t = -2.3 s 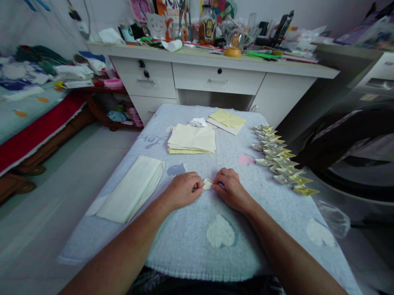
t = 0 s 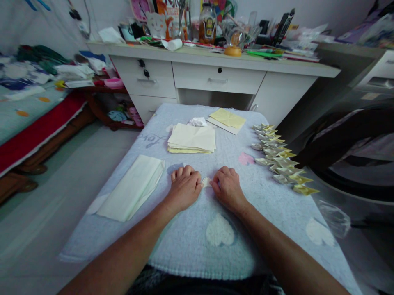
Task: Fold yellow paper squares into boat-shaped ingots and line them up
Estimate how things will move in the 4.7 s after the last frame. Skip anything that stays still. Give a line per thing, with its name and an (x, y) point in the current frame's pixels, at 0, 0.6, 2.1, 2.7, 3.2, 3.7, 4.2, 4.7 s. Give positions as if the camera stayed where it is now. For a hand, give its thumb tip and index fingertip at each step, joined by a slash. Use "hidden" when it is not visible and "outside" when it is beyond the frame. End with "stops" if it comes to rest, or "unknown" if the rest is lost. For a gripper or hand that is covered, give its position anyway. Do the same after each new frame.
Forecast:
small folded pale yellow paper: (206, 182) (205, 182) (208, 183) (207, 183) (207, 183) (208, 181) (208, 175) (212, 175)
left hand: (201, 185)/(198, 185) (200, 184)/(198, 186) (204, 184)/(209, 180) (203, 185)/(209, 180) (205, 187)/(210, 181) (206, 186)/(210, 180) (206, 179)/(209, 174) (210, 180)/(212, 176)

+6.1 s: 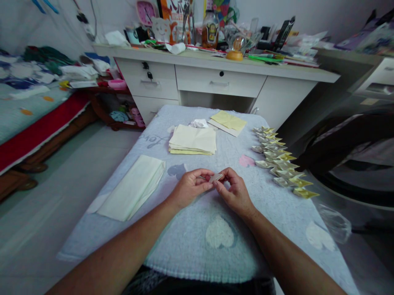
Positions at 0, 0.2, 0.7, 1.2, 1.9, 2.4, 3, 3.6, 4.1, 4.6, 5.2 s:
small folded pale yellow paper: (214, 178) (215, 178) (214, 180) (212, 180) (210, 177) (211, 179) (211, 182) (213, 187) (210, 184) (209, 188) (208, 188)
left hand: (214, 185)/(214, 175) (213, 185)/(214, 175) (211, 183)/(215, 175) (210, 178)/(211, 172) (213, 184)/(210, 172) (215, 184)/(212, 180) (215, 187)/(208, 183) (214, 184)/(212, 183) (206, 181)/(210, 180) (206, 184)/(209, 187) (207, 190)/(209, 189)
right hand: (215, 182)/(219, 182) (215, 183)/(218, 183) (217, 185)/(217, 179) (219, 184)/(212, 177) (214, 181)/(215, 181) (213, 182)/(216, 184) (213, 182)/(216, 187) (213, 180)/(215, 186) (219, 192)/(215, 184) (211, 191)/(210, 187) (211, 190)/(209, 189)

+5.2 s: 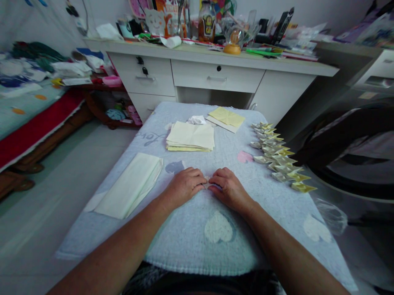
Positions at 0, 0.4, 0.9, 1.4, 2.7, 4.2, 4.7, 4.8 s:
left hand: (206, 187)/(207, 185) (206, 185)/(203, 189) (206, 185)/(202, 189) (204, 184)/(205, 186) (205, 182)/(203, 183) (202, 181)/(202, 183) (204, 179)/(203, 178) (205, 181)/(203, 178)

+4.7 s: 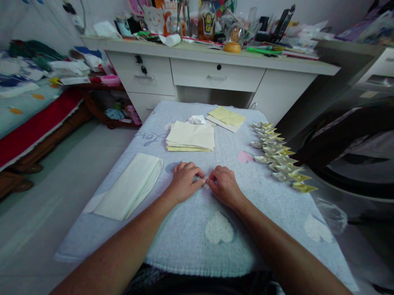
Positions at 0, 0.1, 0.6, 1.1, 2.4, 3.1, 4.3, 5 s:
left hand: (204, 180)/(203, 179) (205, 181)/(203, 178) (205, 180)/(203, 178) (204, 181)/(202, 178) (206, 182)/(208, 171) (205, 183)/(209, 172) (204, 181)/(204, 184) (204, 180)/(203, 183)

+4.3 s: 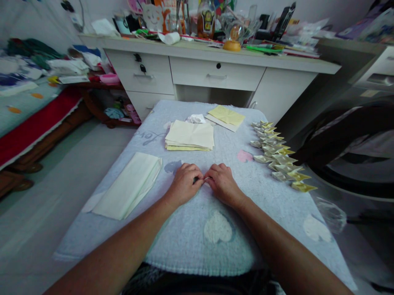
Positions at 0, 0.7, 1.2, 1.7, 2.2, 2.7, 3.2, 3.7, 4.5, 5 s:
right hand: (206, 180)/(204, 181) (206, 179)/(205, 181) (212, 179)/(210, 180) (209, 177)/(211, 180) (208, 178)/(211, 179) (207, 178)/(211, 178) (211, 177)/(212, 177) (210, 178)/(212, 176) (207, 180)/(209, 181) (209, 177)/(211, 186)

